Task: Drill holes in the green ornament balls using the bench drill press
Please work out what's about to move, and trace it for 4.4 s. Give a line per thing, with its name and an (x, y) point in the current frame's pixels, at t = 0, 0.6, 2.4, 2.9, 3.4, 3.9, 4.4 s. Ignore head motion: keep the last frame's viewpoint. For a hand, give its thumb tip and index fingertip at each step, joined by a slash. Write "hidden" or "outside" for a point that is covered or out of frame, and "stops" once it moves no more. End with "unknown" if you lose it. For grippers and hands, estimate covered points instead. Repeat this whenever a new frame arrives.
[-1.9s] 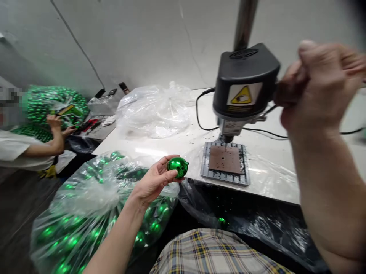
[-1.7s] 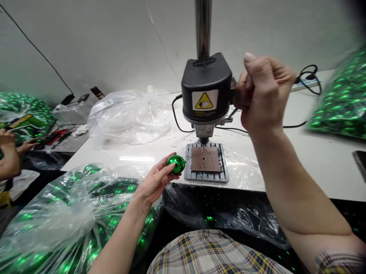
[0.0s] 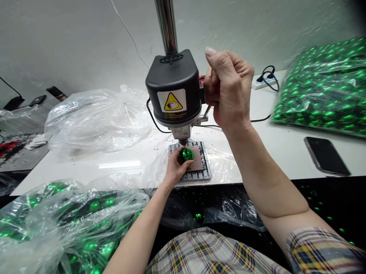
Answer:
green ornament ball: hidden hidden hidden hidden (78, 254) (170, 156) (179, 155)
drill press feed lever: (210, 105) (207, 123) hidden hidden (205, 116) (208, 109) (210, 107)
left hand: (193, 160)/(186, 148) (193, 160)/(185, 147) (86, 230)/(91, 232) (107, 209)/(109, 200) outside/(81, 223) (168, 156)/(168, 154) (182, 157)/(175, 150)
right hand: (206, 48)/(220, 83) (213, 113)/(224, 139) unknown

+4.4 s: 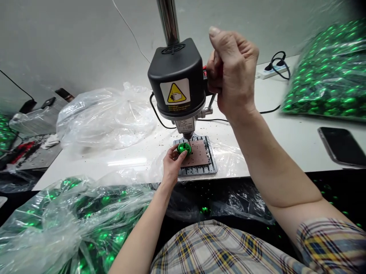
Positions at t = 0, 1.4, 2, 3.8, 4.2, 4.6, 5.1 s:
green ornament ball: (184, 150) (192, 151) (192, 152) hidden hidden hidden hidden
green ornament ball: hidden hidden hidden (78, 242) (146, 185) (175, 156) (184, 147)
drill press feed lever: (214, 97) (210, 116) (213, 122) hidden hidden (214, 101) (214, 98)
left hand: (187, 151)/(180, 144) (197, 156)/(189, 144) (197, 156)/(189, 144) (91, 240)/(96, 220) (132, 186)/(144, 170) (172, 154)/(170, 147) (188, 151)/(180, 142)
right hand: (212, 16)/(220, 64) (214, 120)/(234, 137) (209, 137)/(230, 149) unknown

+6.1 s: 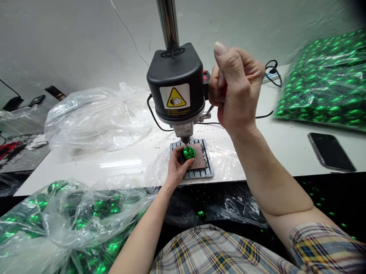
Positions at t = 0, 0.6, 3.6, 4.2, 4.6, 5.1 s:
green ornament ball: hidden hidden outside (176, 154) (183, 152) (188, 154)
drill press feed lever: (213, 106) (211, 120) (211, 105) (213, 103) stops
left hand: (194, 159)/(185, 148) (195, 159)/(186, 148) (22, 270)/(71, 225) (177, 153)/(171, 147) (187, 154)/(179, 145) (194, 159)/(186, 147)
right hand: (214, 49)/(224, 87) (213, 128)/(231, 144) (214, 47)/(218, 72) (211, 38)/(222, 73) (209, 34)/(223, 73) (212, 41)/(222, 73)

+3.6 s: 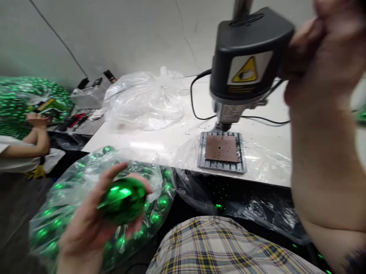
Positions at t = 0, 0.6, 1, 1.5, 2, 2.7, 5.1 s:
green ornament ball: (123, 201) (210, 140) (217, 139) (222, 143) (222, 142) (223, 142) hidden
drill press feed lever: (280, 82) (290, 77) (291, 76) (285, 78) (284, 91) (273, 107) hidden
left hand: (110, 186)/(133, 170) (212, 138)/(205, 132) (222, 141)/(213, 131) (228, 148)/(221, 135) stops
right hand: outside/(312, 33) outside/(320, 33) outside/(321, 34) outside/(319, 34) (332, 38)/(311, 100) (281, 116)/(297, 139) unknown

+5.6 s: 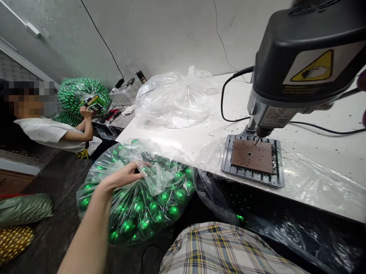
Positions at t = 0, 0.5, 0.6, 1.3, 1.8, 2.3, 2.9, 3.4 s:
green ornament ball: hidden (197, 153) (209, 151) (233, 140) (246, 142) (250, 145) (255, 147) (254, 147)
left hand: (148, 174)/(147, 170) (191, 145)/(198, 140) (201, 142)/(208, 137) (236, 139)/(227, 133) (250, 149)/(242, 135) (259, 153)/(249, 138) stops

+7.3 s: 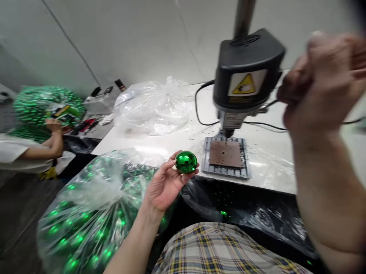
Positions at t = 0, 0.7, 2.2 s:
green ornament ball: (186, 162) (221, 144) (225, 148)
drill press feed lever: (277, 100) (287, 93) (273, 112)
left hand: (177, 158)/(181, 153) (226, 149)/(217, 139) (232, 153)/(224, 141)
right hand: (316, 37)/(307, 80) (314, 31)/(309, 76) (275, 121)/(295, 141)

